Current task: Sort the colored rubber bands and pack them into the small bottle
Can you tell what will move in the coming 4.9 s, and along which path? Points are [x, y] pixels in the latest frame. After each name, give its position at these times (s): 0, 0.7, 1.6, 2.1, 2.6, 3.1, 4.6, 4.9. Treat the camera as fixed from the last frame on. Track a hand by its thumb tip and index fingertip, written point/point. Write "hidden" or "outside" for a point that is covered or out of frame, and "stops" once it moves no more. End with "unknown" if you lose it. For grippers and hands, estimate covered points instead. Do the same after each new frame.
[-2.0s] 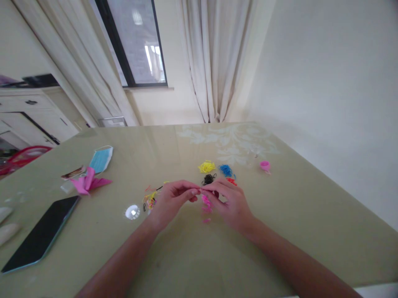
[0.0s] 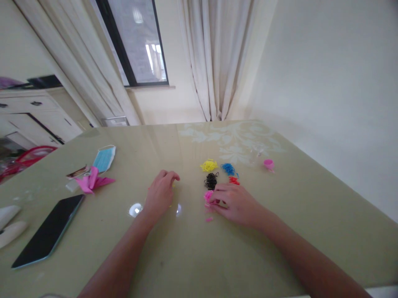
yellow rubber band: hidden [203, 192] [204, 191] [206, 190] [207, 198] [213, 169] hidden hidden
left hand: [171, 178]/[178, 180] [203, 190]/[202, 188] [205, 192]/[203, 190] [186, 186]/[185, 182] [174, 188]/[177, 188] [174, 182]/[176, 185] [180, 180]/[184, 180] [160, 187]/[161, 189]
right hand: [209, 206]/[212, 206] [205, 197]/[205, 190] [210, 192]/[205, 189] [213, 189]/[210, 189] [215, 196]/[211, 194] [216, 168]/[214, 168] [216, 185]/[214, 188] [219, 185]/[217, 187]

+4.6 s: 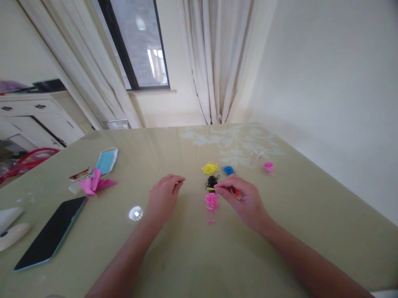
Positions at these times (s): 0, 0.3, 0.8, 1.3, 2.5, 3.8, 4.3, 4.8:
black rubber band: hidden hidden hidden hidden [199, 187] [207, 195] [216, 187] [216, 183]
left hand: [181, 183]/[185, 182] [161, 189]/[162, 192] [163, 183]/[165, 184] [167, 181]/[171, 181] [198, 186]/[196, 185] [208, 193]/[205, 195] [163, 188]/[165, 190] [167, 181]/[168, 183]
right hand: [217, 188]/[215, 191] [220, 187]/[219, 190] [220, 189]/[218, 190] [220, 189]/[219, 191] [217, 175]/[214, 175] [212, 197]/[210, 197] [222, 188]/[218, 187] [222, 184]/[219, 184]

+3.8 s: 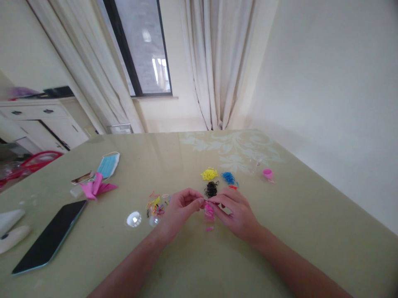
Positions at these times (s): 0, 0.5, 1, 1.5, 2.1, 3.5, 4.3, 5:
black rubber band: [206, 200] [215, 193] [215, 188] [215, 188] [215, 186] hidden hidden hidden
pale pink rubber band: hidden hidden hidden hidden hidden [205, 199] [205, 198] [213, 188]
left hand: [207, 199]/[204, 201] [163, 193]/[165, 195] [167, 186]/[168, 188] [170, 183]/[172, 181] [175, 185]/[174, 188] [205, 200]/[206, 198] [203, 199]/[202, 200] [175, 199]/[175, 193]
right hand: [211, 203]/[209, 203] [221, 194]/[217, 193] [221, 190]/[218, 190] [219, 189]/[216, 189] [221, 188]/[217, 187] [205, 200]/[203, 198] [208, 198]/[206, 202] [220, 191]/[217, 190]

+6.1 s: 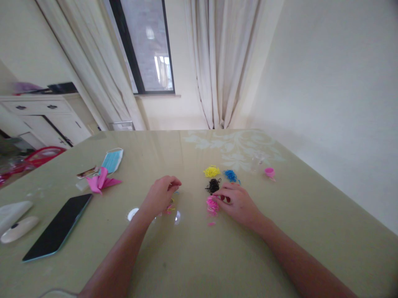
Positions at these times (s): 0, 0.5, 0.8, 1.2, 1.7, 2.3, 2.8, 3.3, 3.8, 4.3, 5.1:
yellow rubber band: hidden [208, 196] [208, 197] [210, 198] [211, 199] [212, 198] [227, 186] [212, 168] hidden hidden hidden
blue rubber band: hidden hidden hidden hidden hidden hidden hidden hidden [208, 194] [242, 181] [234, 173]
left hand: [177, 186]/[180, 187] [208, 197]/[208, 197] [211, 197]/[205, 194] [211, 199]/[206, 196] [213, 201]/[211, 198] [210, 201]/[211, 202] [172, 192]/[175, 189] [189, 185]/[191, 188] [207, 194]/[207, 194] [175, 185]/[178, 184] [174, 190]/[177, 194]
right hand: [213, 198]/[213, 198] [210, 198]/[210, 199] [212, 199]/[210, 199] [213, 200]/[210, 201] [215, 198]/[212, 199] [216, 198]/[214, 201] [231, 189]/[228, 188] [213, 167]/[210, 170] [213, 197]/[210, 196] [246, 180]/[243, 183] [235, 172]/[233, 175]

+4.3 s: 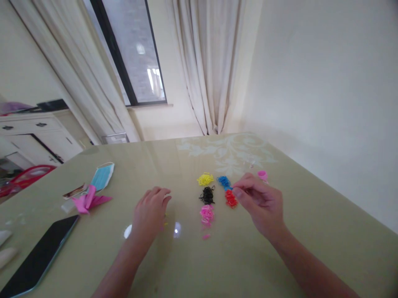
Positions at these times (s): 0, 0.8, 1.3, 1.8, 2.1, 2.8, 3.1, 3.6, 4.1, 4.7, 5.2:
blue rubber band: [231, 189] [227, 179] hidden hidden hidden hidden hidden hidden hidden hidden hidden
left hand: [168, 197]/[171, 196] [167, 202]/[171, 206] [190, 195]/[190, 192] [202, 207]/[201, 198] [200, 204]/[198, 198] [199, 203]/[197, 195] [200, 204]/[196, 193] [200, 205]/[199, 196] [198, 206]/[200, 204] [197, 208]/[203, 208] [197, 210]/[203, 208]
right hand: [235, 187]/[232, 191] [228, 178]/[227, 181] [208, 200]/[203, 193] [205, 205]/[202, 206] [206, 203]/[204, 205] [207, 204]/[204, 205] [206, 205]/[203, 206] [205, 205]/[203, 209] [203, 207]/[204, 209] [205, 209]/[205, 212] [202, 212]/[202, 217]

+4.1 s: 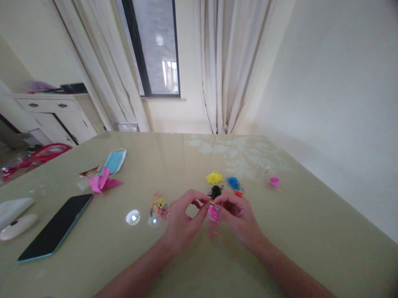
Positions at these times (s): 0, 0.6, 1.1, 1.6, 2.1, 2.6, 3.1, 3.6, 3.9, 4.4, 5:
yellow rubber band: [211, 202] [214, 205] [211, 206] [223, 196] [217, 173] hidden hidden hidden hidden hidden hidden
red rubber band: hidden hidden hidden hidden hidden [211, 207] [247, 197] [238, 191] [239, 192] hidden hidden
yellow rubber band: hidden hidden hidden hidden hidden hidden hidden hidden hidden [193, 188] [214, 207]
left hand: [208, 203]/[210, 202] [206, 205]/[213, 206] [207, 207]/[213, 206] [164, 191]/[166, 191] [173, 187]/[180, 187] [210, 204]/[205, 202] [194, 199]/[196, 197] [177, 205]/[175, 206] [181, 192]/[180, 196] [192, 190]/[192, 189] [214, 209]/[212, 207]
right hand: [214, 205]/[213, 207] [216, 207]/[215, 210] [212, 210]/[211, 215] [228, 200]/[222, 199] [220, 173]/[219, 176] [213, 212]/[213, 207] [251, 193]/[248, 197] [243, 189]/[240, 191] [243, 190]/[238, 193] [239, 192]/[235, 193] [217, 209]/[213, 209]

